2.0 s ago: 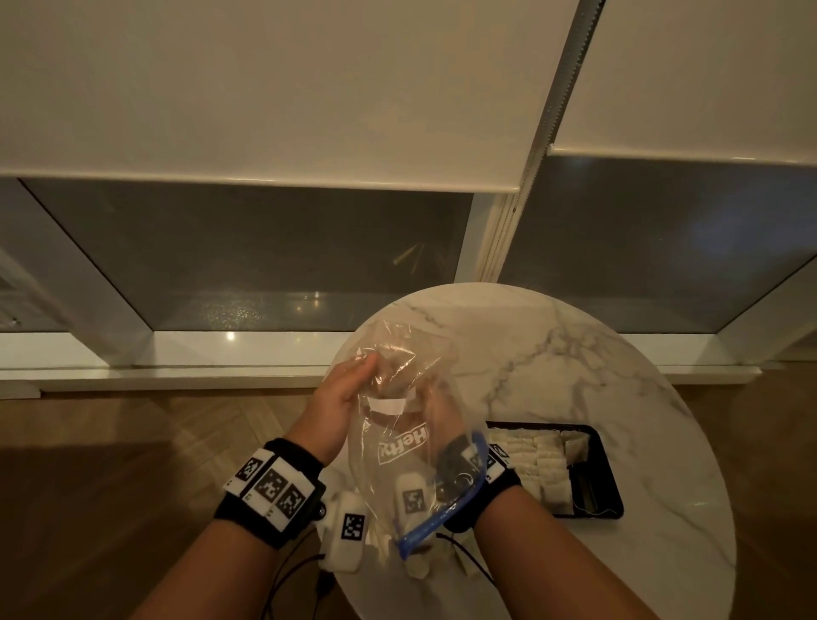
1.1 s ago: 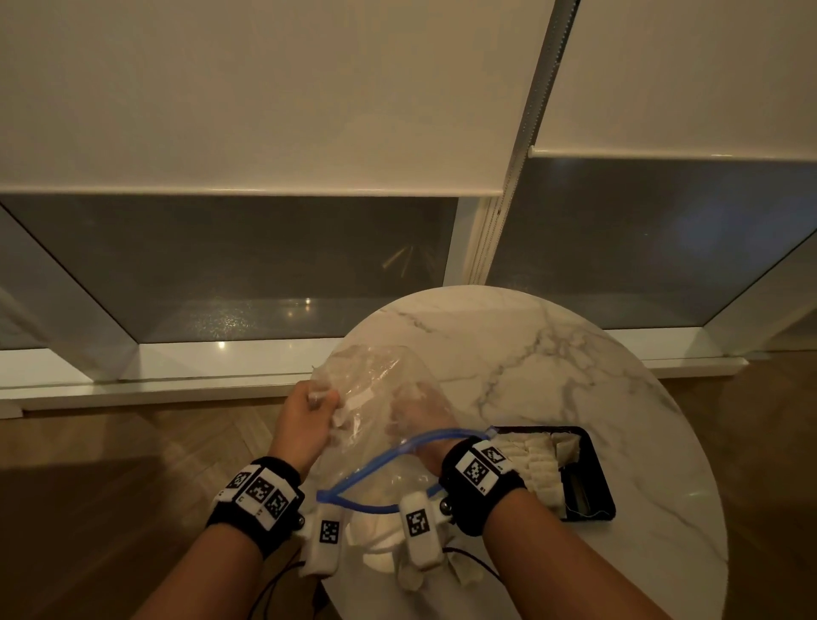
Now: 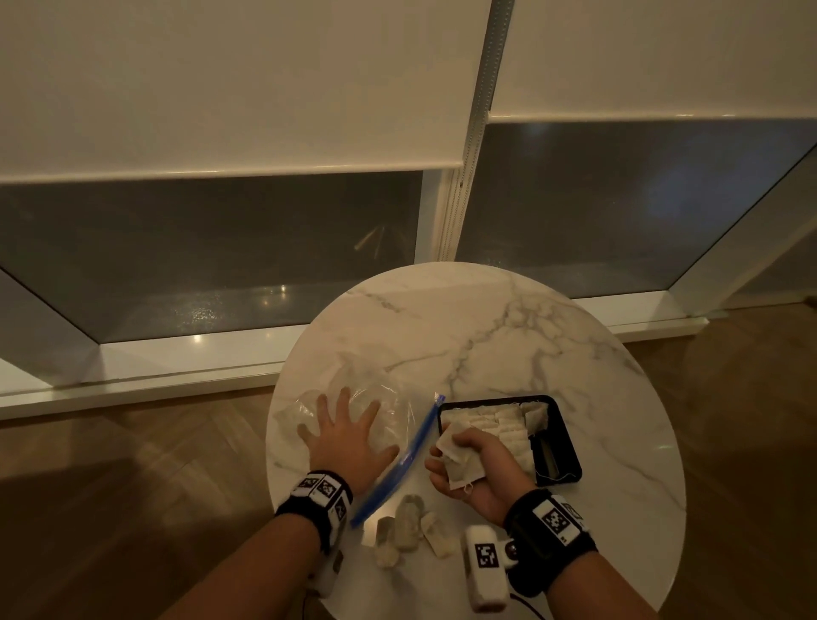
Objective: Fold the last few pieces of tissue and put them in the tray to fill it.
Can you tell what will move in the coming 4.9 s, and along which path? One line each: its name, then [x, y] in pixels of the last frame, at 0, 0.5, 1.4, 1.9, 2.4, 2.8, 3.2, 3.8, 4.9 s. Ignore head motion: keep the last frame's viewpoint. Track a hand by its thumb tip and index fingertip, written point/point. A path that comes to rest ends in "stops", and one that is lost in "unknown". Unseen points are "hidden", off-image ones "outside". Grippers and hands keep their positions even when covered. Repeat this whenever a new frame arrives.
bunch of white tissue pieces: [461, 459] [491, 479] [520, 445] [571, 472] [571, 470] [563, 464] [554, 467] [502, 495] [487, 494]
white tissue piece: hidden hidden hidden hidden hidden hidden [597, 432] [575, 427] [548, 427]
left hand: [396, 444]/[376, 399] [387, 459]/[366, 414] [509, 445]/[506, 432] [568, 461]/[557, 441] [569, 461]/[556, 440] [557, 454]/[545, 433] [546, 455]/[541, 434] [497, 479]/[495, 468] [481, 479]/[481, 467]
right hand: [450, 441]/[436, 436] [488, 461]/[456, 465] [520, 437]/[509, 428] [580, 444]/[576, 445] [590, 441]/[585, 438] [579, 435]/[578, 433] [586, 421]/[591, 424] [572, 415]/[568, 412] [539, 413]/[530, 414]

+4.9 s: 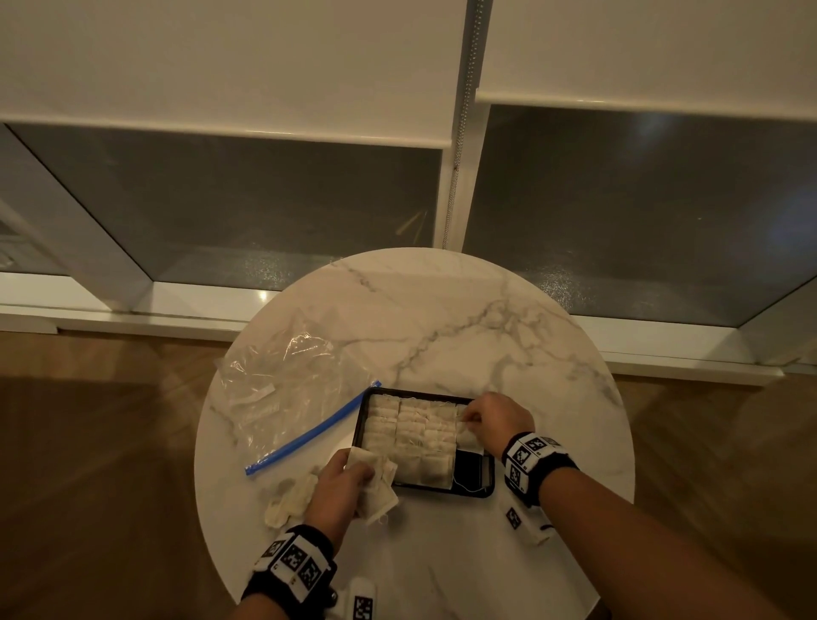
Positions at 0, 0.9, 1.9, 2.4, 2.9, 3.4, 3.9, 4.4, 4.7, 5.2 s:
bunch of white tissue pieces: [373, 483] [409, 464] [388, 500] [385, 502] [364, 509] [327, 524] [321, 528] [375, 540] [393, 537] [337, 507]
white tissue piece: hidden [430, 494] [475, 472] [452, 473] [458, 469] [457, 482] [448, 488] [430, 498] [435, 494] [442, 481]
left hand: [371, 467]/[377, 455] [412, 464]/[411, 438] [383, 499]/[396, 481] [388, 473]/[409, 459] [371, 487]/[387, 458] [323, 524]/[334, 500] [317, 500]/[332, 498] [388, 491]/[393, 487] [413, 493]/[423, 488] [352, 469]/[358, 467]
right hand: [471, 419]/[462, 418] [434, 484]/[436, 485] [490, 464]/[484, 465] [466, 476]/[463, 456] [472, 470]/[468, 468] [468, 482]/[468, 483] [459, 486]/[459, 482] [443, 495]/[443, 494] [449, 490]/[449, 487] [452, 475]/[452, 475]

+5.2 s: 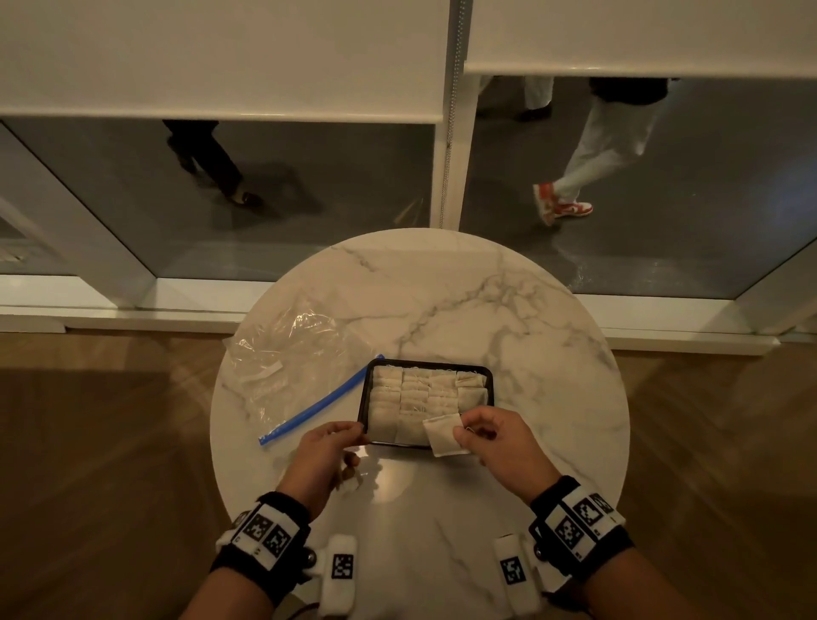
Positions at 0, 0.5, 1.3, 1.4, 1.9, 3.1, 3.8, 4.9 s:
bunch of white tissue pieces: [348, 460] [292, 432] [297, 541] [294, 542] hidden hidden hidden [342, 477]
white tissue piece: [446, 435] [447, 435] [449, 437] [446, 440] [439, 450] [421, 439] [469, 410] [459, 406]
left hand: [360, 428]/[366, 427] [315, 399]/[330, 393] [311, 522]/[314, 503] [303, 532]/[314, 503] [266, 481]/[284, 445] [406, 433]/[414, 435] [366, 438]/[352, 437] [344, 445]/[342, 436]
right hand: [454, 429]/[455, 429] [454, 426]/[455, 424] [456, 429]/[456, 427] [454, 431]/[454, 431] [446, 442]/[446, 442] [432, 435]/[431, 431] [483, 398]/[474, 400] [439, 422]/[436, 416]

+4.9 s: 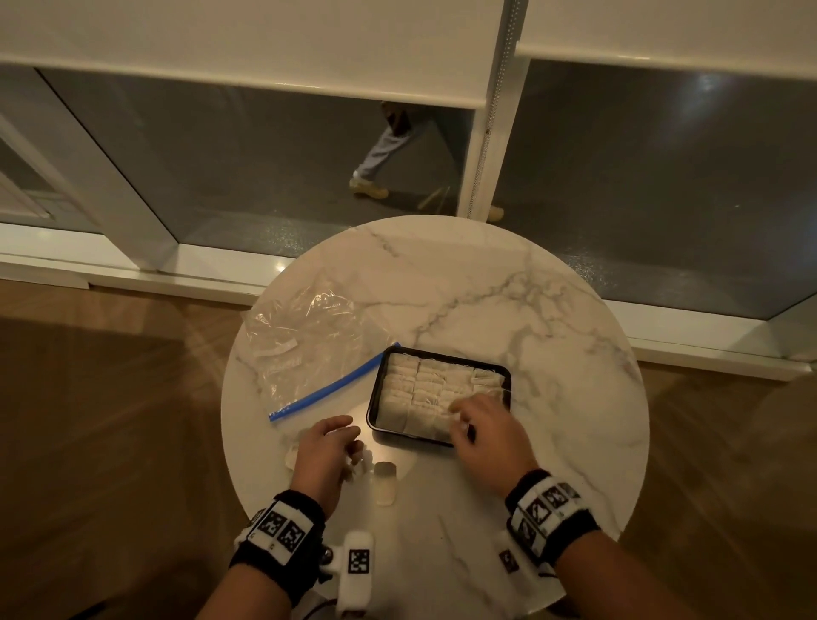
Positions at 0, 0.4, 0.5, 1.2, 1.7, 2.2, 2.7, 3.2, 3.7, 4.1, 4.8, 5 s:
bunch of white tissue pieces: [350, 463] [330, 449] [318, 444] [358, 447] [409, 452] [404, 450] [388, 435] [388, 403] [351, 410] stops
white tissue piece: hidden hidden hidden hidden hidden [413, 435] [418, 409] [428, 413] [485, 403] [483, 415] [479, 419] [480, 421]
left hand: [354, 431]/[353, 422] [337, 417]/[335, 403] [324, 410]/[322, 395] [370, 409]/[381, 407] [419, 416]/[428, 412] [408, 417]/[427, 414] [401, 393]/[416, 397] [416, 396]/[423, 404] [369, 406]/[366, 408] [369, 415]/[364, 413] [371, 415]/[367, 410] [368, 409]/[366, 410]
right hand: [453, 418]/[450, 412] [368, 504]/[363, 481] [367, 500]/[365, 480] [384, 443]/[382, 420] [429, 463]/[427, 451] [423, 442]/[412, 434] [433, 409]/[429, 413] [439, 401]/[433, 394] [499, 394]/[492, 386] [498, 410]/[487, 405] [482, 419]/[481, 410] [492, 417]/[484, 406]

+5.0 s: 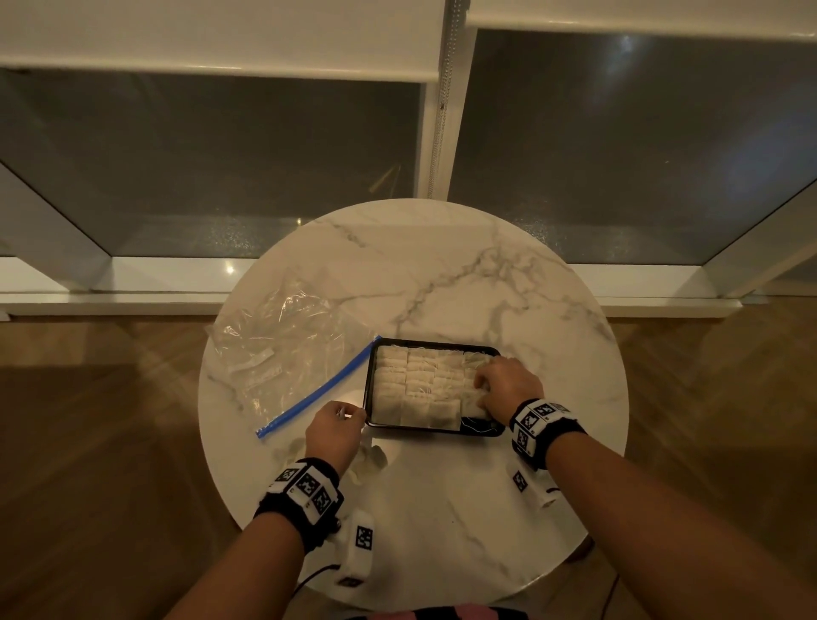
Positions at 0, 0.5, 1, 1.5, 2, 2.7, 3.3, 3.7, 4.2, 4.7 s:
bunch of white tissue pieces: [346, 415] [340, 404] [342, 373] [332, 371] [334, 390] hidden hidden hidden hidden hidden
white tissue piece: hidden hidden hidden [380, 363] [457, 360] [482, 400] [475, 403] [472, 405] [472, 405] hidden
left hand: [361, 410]/[360, 410] [327, 378]/[369, 378] [355, 380]/[350, 339] [341, 366]/[347, 354] [329, 378]/[335, 368] [369, 412]/[358, 403] [369, 407]/[348, 406] [374, 410]/[348, 407] [334, 399]/[346, 391] [376, 392]/[363, 361]
right hand: [485, 397]/[476, 387] [386, 408]/[389, 401] [369, 382]/[361, 382] [397, 362]/[395, 366] [475, 357]/[473, 339] [498, 393]/[483, 386] [484, 391]/[473, 393] [483, 395]/[476, 404] [488, 393]/[468, 385] [402, 389]/[399, 389]

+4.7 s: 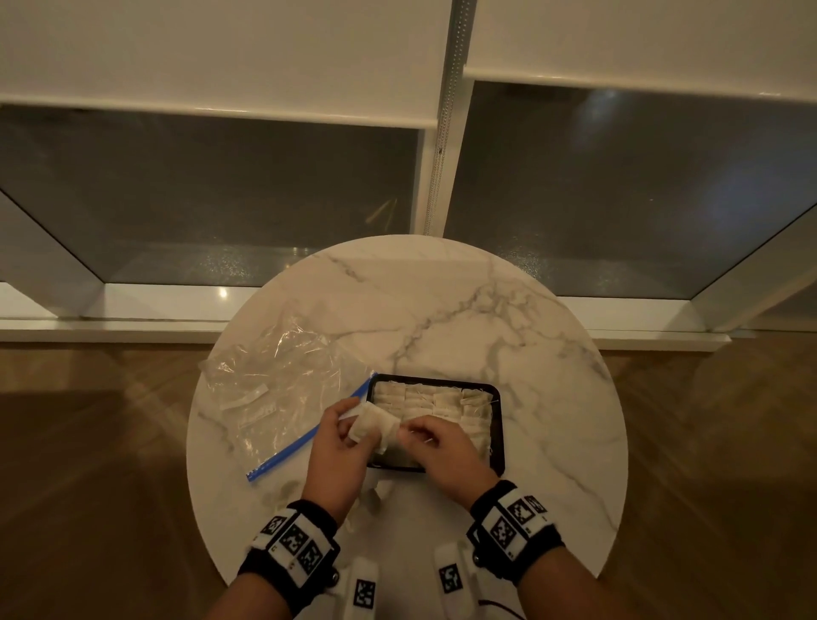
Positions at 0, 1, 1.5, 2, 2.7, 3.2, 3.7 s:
white tissue piece: [374, 426] [413, 442] [470, 431] [471, 455] [471, 441] stops
left hand: [372, 434]/[360, 402] [397, 433]/[402, 429] [411, 440]/[414, 436] [440, 474]/[436, 463] [443, 474]/[440, 462] [441, 472]/[443, 457] [427, 475]/[434, 461]
right hand: [400, 432]/[396, 432] [418, 422]/[415, 425] [479, 411]/[477, 417] [482, 440]/[477, 442] [467, 455]/[469, 459] [458, 463]/[458, 484] [458, 464]/[460, 474]

